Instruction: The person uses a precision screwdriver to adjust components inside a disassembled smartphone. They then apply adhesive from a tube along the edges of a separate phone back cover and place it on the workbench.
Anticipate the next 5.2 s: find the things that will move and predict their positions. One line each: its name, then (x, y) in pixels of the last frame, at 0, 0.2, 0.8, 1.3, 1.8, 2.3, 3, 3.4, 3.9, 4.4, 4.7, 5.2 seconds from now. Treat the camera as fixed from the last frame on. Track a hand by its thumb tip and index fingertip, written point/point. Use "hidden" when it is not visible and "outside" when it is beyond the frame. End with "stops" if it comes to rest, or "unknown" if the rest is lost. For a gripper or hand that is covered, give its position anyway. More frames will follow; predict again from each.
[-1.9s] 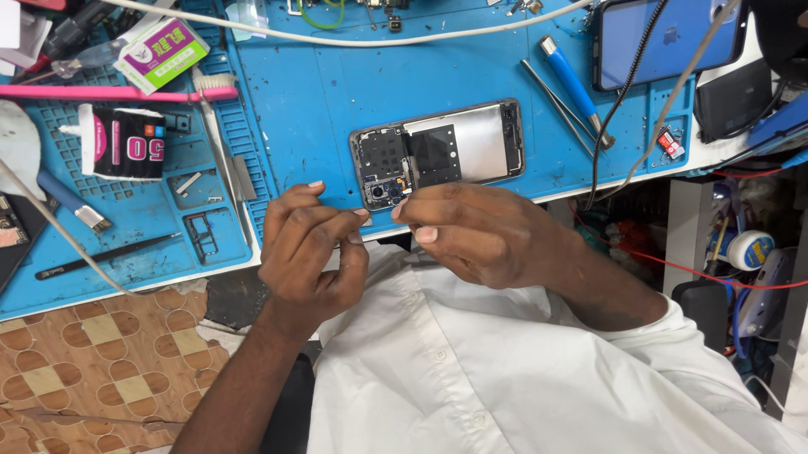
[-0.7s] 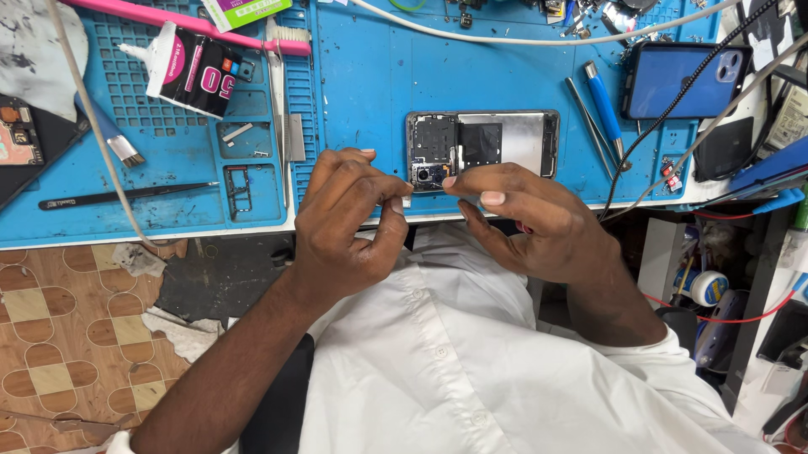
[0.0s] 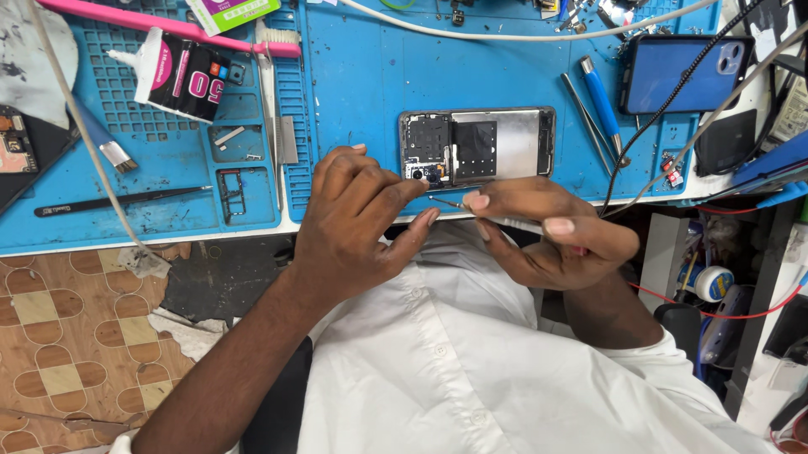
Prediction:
silver precision screwdriver with red cap: (508, 221) (511, 228) (510, 232) (510, 230) (508, 227) (505, 224) (494, 202) (491, 200) (465, 206) hidden hidden hidden
left hand: (433, 216)/(422, 187) (428, 214)/(420, 197) (429, 216)/(424, 198) (429, 217)/(424, 203) (430, 219)/(425, 203) (432, 220)/(425, 202) (391, 202)/(391, 191) (392, 204)/(393, 192) (389, 198)/(388, 190) (382, 194)/(383, 182) (363, 188)/(357, 170) (327, 172)/(316, 158)
right hand: (476, 226)/(541, 209) (478, 234)/(547, 216) (474, 234)/(541, 219) (476, 232)/(542, 213) (472, 231)/(538, 216) (469, 231)/(543, 212) (469, 210)/(520, 181) (467, 208)/(513, 179) (449, 221)/(471, 206) (452, 210)/(475, 201) (446, 198)/(482, 187) (452, 211)/(462, 192)

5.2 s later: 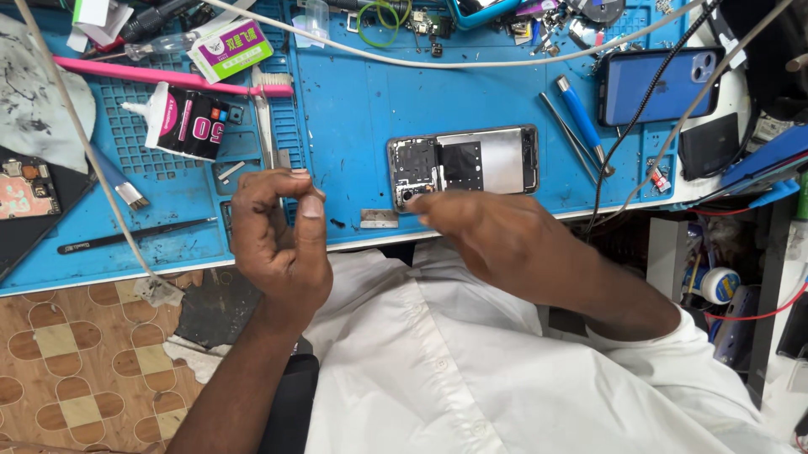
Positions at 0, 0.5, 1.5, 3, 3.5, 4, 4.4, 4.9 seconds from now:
silver precision screwdriver with red cap: hidden hidden hidden (407, 83) (521, 166) (511, 167) stops
left hand: (311, 198)/(300, 185) (355, 203)/(369, 176) (334, 193)/(337, 159) (300, 190)/(263, 156) (313, 194)/(281, 171) (317, 191)/(288, 173) stops
right hand: (429, 226)/(434, 208) (427, 216)/(447, 191) (427, 213)/(444, 194) (384, 100)/(433, 38) (499, 179)/(553, 126) (487, 183)/(536, 132) stops

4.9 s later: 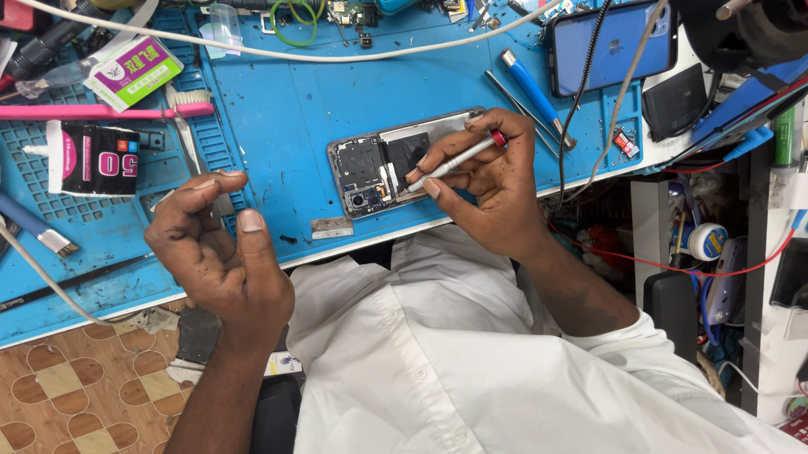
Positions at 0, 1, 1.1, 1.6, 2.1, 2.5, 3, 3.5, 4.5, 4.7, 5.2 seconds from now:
silver precision screwdriver with red cap: (452, 163) (432, 208) (431, 208) (420, 208) hidden hidden hidden hidden (436, 271) (454, 312) (541, 310)
left hand: (248, 212)/(209, 199) (267, 214)/(242, 195) (286, 221)/(285, 208) (407, 311)/(414, 308) (394, 276)/(404, 249) (414, 274)/(404, 247) (408, 259)/(406, 238) (419, 256)/(423, 237) (237, 415)/(210, 406) (239, 409)/(214, 401) outside
right hand: (433, 182)/(470, 126) (418, 222)/(431, 188) (417, 221)/(429, 190) (397, 217)/(429, 184) (395, 213)/(419, 183) (392, 212)/(400, 190) (403, 223)/(406, 194) (406, 221)/(390, 166) (444, 270)/(438, 260) (443, 299)/(441, 292) (534, 318)/(526, 285)

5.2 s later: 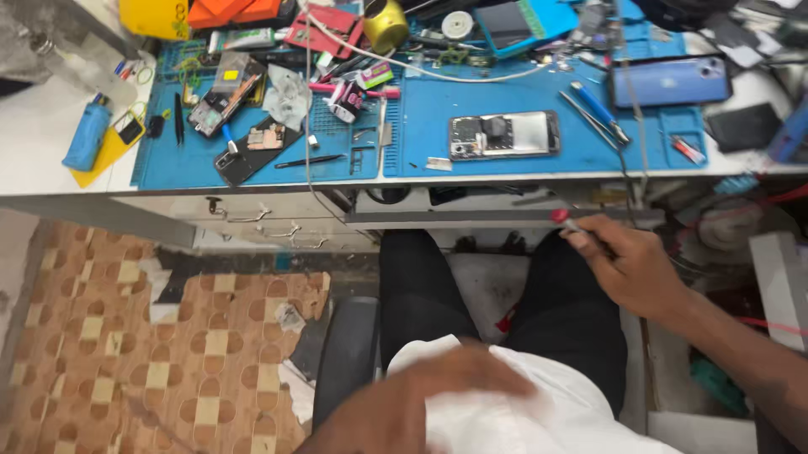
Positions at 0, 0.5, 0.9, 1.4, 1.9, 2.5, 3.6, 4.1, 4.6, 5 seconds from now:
silver precision screwdriver with red cap: (581, 232) (587, 253) (579, 248) (577, 249) (576, 255) (576, 262) (430, 104) stops
black phone back cover: (252, 153) (252, 153) (252, 153) (255, 154) (245, 153) (241, 187) (312, 272) (278, 296) (304, 320) (379, 307)
black and pink adhesive tube: (346, 101) (346, 101) (346, 101) (346, 101) (346, 101) (346, 101) (346, 101) (341, 88) (358, 80) (395, 225)
left hand: (459, 356)/(451, 331) (463, 386)/(460, 355) (276, 244)/(271, 220) (222, 201)/(232, 186) (207, 188)/(208, 176) (198, 235)/(196, 218) (230, 266)/(217, 260) (188, 298)/(192, 260) (201, 306)/(222, 277) (326, 273)/(335, 238)
right hand: (577, 240)/(576, 227) (590, 291)/(591, 275) (578, 294)/(575, 277) (573, 288)/(571, 273) (570, 289)/(569, 274) (567, 293)/(565, 275) (306, 262)/(302, 251) (298, 125)/(305, 84) (303, 124)/(290, 98) (356, 282)/(305, 257)

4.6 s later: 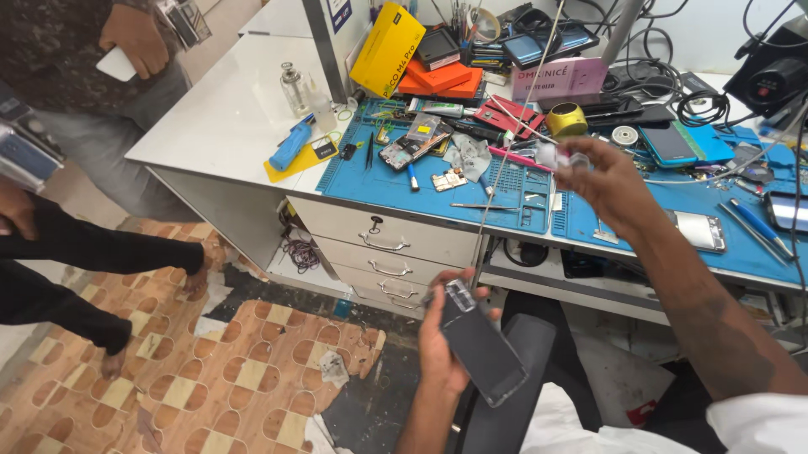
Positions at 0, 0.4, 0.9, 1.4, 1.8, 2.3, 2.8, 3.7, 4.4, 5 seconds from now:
black phone back cover: (481, 343) (578, 362) (639, 374) (678, 390) (644, 394) (637, 373) (623, 356) (617, 346) (643, 379) (644, 396)
black and pink adhesive tube: (567, 161) (575, 290) (613, 303) (617, 326) (606, 339) (616, 335) (606, 270) (559, 195) (618, 305) (628, 329)
left hand: (434, 288)/(452, 271) (581, 296)/(581, 271) (648, 323)/(642, 290) (680, 351)/(666, 303) (661, 356)/(657, 325) (656, 345)/(650, 305) (617, 297)/(610, 284) (614, 282)/(610, 281) (651, 303)/(652, 305) (662, 329)/(668, 332)
right hand: (568, 173)/(561, 152) (605, 315)/(575, 274) (664, 312)/(673, 271) (688, 341)/(713, 307) (677, 345)/(715, 309) (667, 338)/(674, 303) (654, 260)/(644, 245) (571, 189)/(572, 192) (644, 287)/(649, 277) (693, 350)/(689, 304)

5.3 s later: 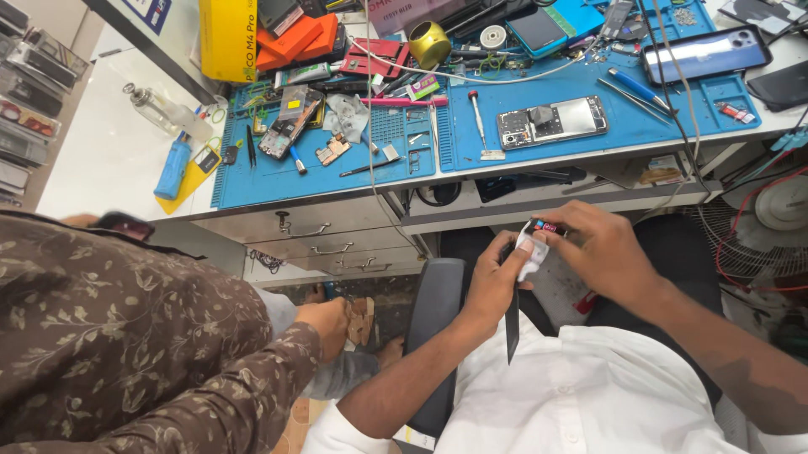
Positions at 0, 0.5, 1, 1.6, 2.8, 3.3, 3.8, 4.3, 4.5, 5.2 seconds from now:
black phone back cover: (513, 309) (509, 307) (496, 274) (561, 269) (475, 260) (446, 320) (439, 449) (444, 452) (444, 439) (429, 451)
black and pink adhesive tube: (535, 245) (528, 255) (589, 229) (614, 196) (595, 256) (569, 291) (584, 407) outside outside outside
left hand: (529, 242)/(537, 245) (519, 246)/(531, 240) (444, 216)/(476, 200) (566, 354)/(517, 242) (438, 224)/(489, 230) (409, 294)/(451, 280) outside/(422, 383) outside/(423, 393) outside/(424, 392) outside/(413, 406)
right hand: (545, 238)/(541, 217) (534, 267)/(543, 253) (596, 228)/(578, 218) (646, 187)/(606, 195) (598, 255)/(586, 250) (573, 294)/(559, 283) (592, 421)/(570, 396) outside/(593, 447) outside outside

